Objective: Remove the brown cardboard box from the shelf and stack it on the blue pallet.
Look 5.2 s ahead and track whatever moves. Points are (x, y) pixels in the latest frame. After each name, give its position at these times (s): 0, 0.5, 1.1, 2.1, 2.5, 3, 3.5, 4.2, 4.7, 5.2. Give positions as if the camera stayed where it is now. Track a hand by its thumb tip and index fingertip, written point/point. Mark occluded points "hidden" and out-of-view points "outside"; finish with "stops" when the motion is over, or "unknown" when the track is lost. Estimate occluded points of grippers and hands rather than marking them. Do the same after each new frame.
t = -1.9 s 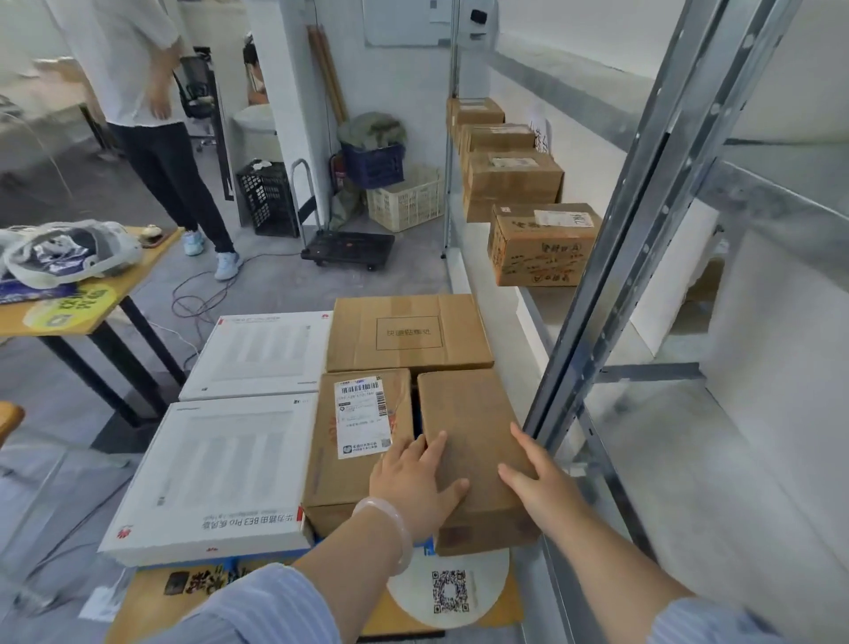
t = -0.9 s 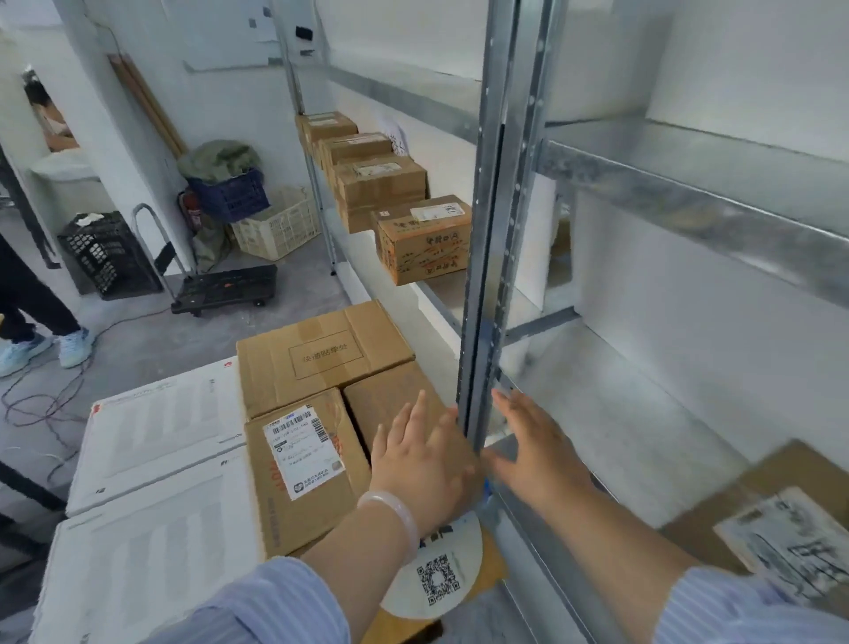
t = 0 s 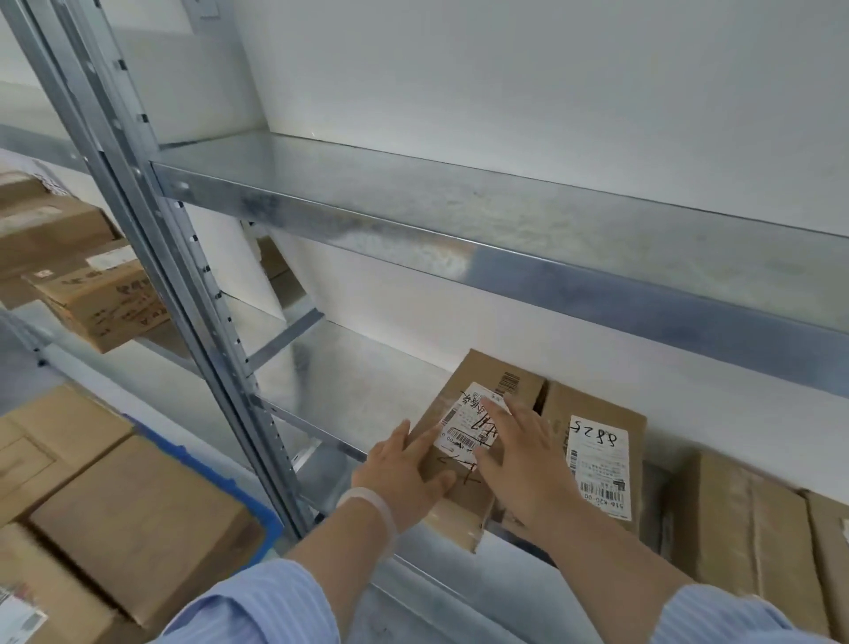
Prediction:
long cardboard box with scribbled label: (471, 432) (420, 423) (296, 413) outside outside outside outside stops
cardboard box labelled 8825: (594, 458) (594, 458) (594, 458) (594, 458) (594, 458) (594, 458) (594, 458) (594, 458) (580, 467) (576, 469)
left hand: (451, 472)/(436, 421) (367, 425)/(335, 393) (231, 447)/(143, 420) outside outside outside outside (586, 587)/(558, 479) (594, 541)/(568, 456) (575, 486)/(559, 422)
right hand: (475, 439)/(487, 389) (466, 394)/(480, 354) (315, 380)/(332, 329) outside outside outside outside (601, 635)/(659, 510) (620, 554)/(662, 485) (586, 482)/(623, 445)

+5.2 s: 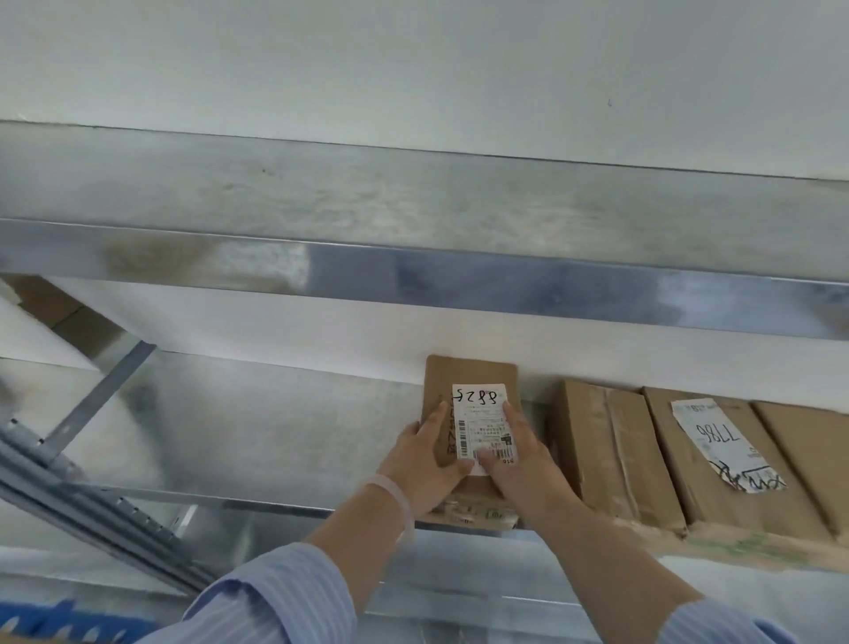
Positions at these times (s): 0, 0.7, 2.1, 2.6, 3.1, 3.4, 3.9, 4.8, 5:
cardboard box labelled 8825: (471, 432) (300, 488) outside outside outside outside stops
left hand: (469, 456)/(443, 396) (308, 536)/(224, 489) unknown
right hand: (479, 447)/(504, 400) (312, 514)/(305, 431) outside outside outside outside outside/(43, 541) (715, 536)/(710, 434) (694, 517)/(693, 431)

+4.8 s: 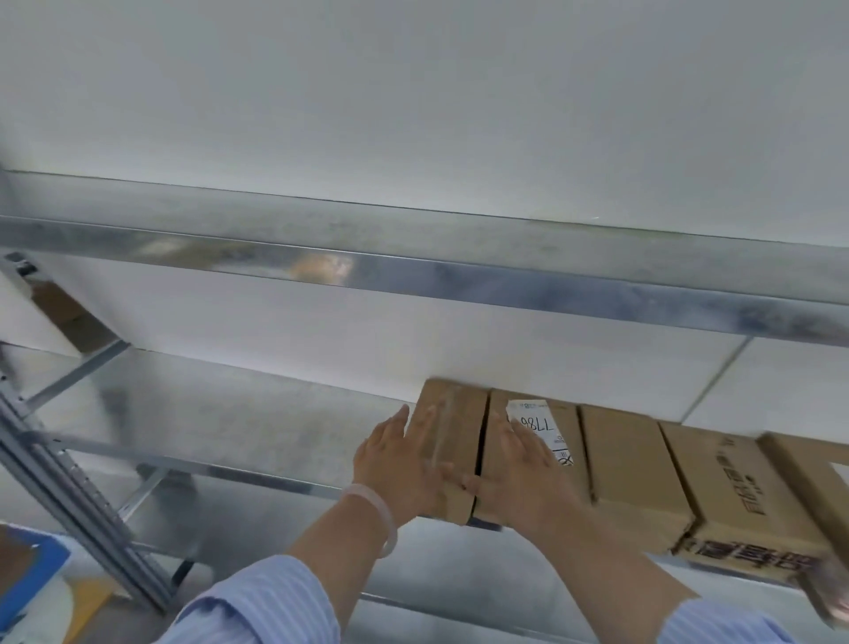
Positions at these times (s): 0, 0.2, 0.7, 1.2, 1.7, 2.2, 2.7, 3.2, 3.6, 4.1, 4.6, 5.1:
narrow cardboard box with clear tape: (451, 445) (451, 445) (444, 440) (404, 431) (298, 428) outside outside outside outside outside outside outside
left hand: (449, 458)/(433, 401) (443, 450)/(429, 399) (440, 450)/(431, 409) (392, 436)/(386, 400) (285, 450)/(255, 414) outside outside outside outside outside outside outside
right hand: (449, 465)/(492, 408) (452, 461)/(486, 408) (448, 439)/(470, 395) (399, 433)/(427, 398) (294, 439)/(305, 388) outside outside outside outside outside outside outside/(39, 426)

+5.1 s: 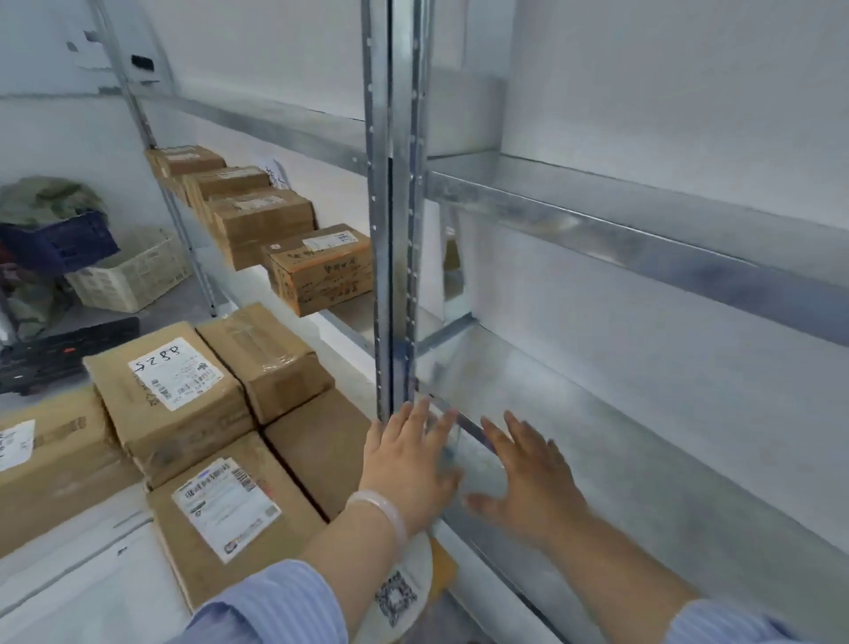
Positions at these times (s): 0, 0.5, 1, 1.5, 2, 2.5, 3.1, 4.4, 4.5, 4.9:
cardboard box labelled 7786: outside outside outside outside outside (715, 555) (275, 509) (232, 474) (238, 473) (237, 483)
left hand: (467, 462)/(458, 398) (819, 623)/(809, 520) outside outside outside (758, 629)/(685, 534) (258, 584)/(192, 529) (237, 481)/(173, 438) (263, 465)/(213, 409) (492, 498)/(478, 422)
right hand: (469, 491)/(493, 413) (798, 639)/outside outside outside outside (780, 609)/(774, 523) (306, 555)/(314, 469) (268, 460)/(279, 398) (294, 458)/(306, 388) (489, 551)/(524, 448)

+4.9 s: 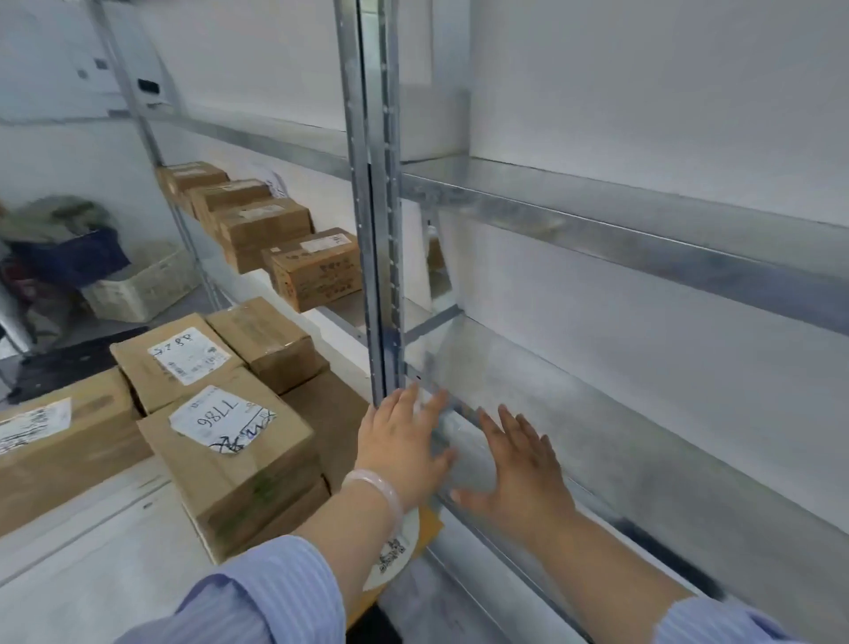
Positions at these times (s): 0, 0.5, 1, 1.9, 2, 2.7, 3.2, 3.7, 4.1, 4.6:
plain light brown cardboard box: outside outside outside outside outside (534, 480) (396, 424) (350, 400) (324, 400) (326, 393)
left hand: (454, 441)/(442, 380) (780, 554)/(765, 467) outside outside outside (570, 538)/(537, 482) (402, 475)/(366, 433) (350, 429)/(321, 394) (353, 439)/(321, 405) (368, 423)/(341, 382)
right hand: (451, 484)/(483, 403) (769, 591)/(821, 500) outside outside outside (583, 522)/(576, 456) (422, 434)/(421, 386) (370, 392)/(365, 359) (344, 387)/(337, 356) (388, 391)/(384, 351)

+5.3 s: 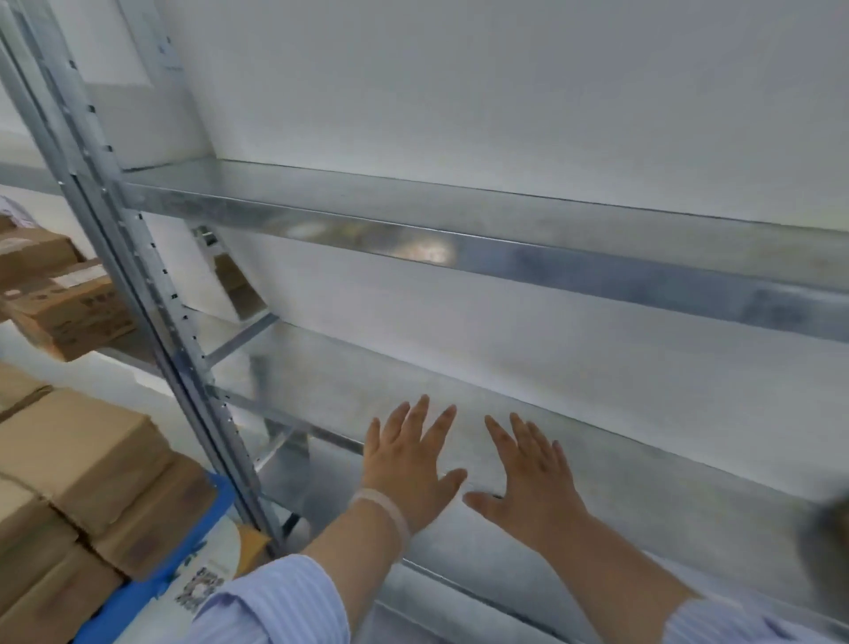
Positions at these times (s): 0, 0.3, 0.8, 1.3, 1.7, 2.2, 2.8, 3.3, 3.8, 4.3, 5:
cardboard box with printed Chinese characters: outside outside outside outside outside (776, 535) outside outside outside outside outside
left hand: (474, 462)/(458, 398) (665, 493)/(645, 421) outside outside outside (773, 568)/(704, 506) outside outside outside outside outside
right hand: (473, 487)/(502, 413) (658, 525)/(690, 451) outside outside outside (785, 556)/(770, 483) outside outside outside outside outside

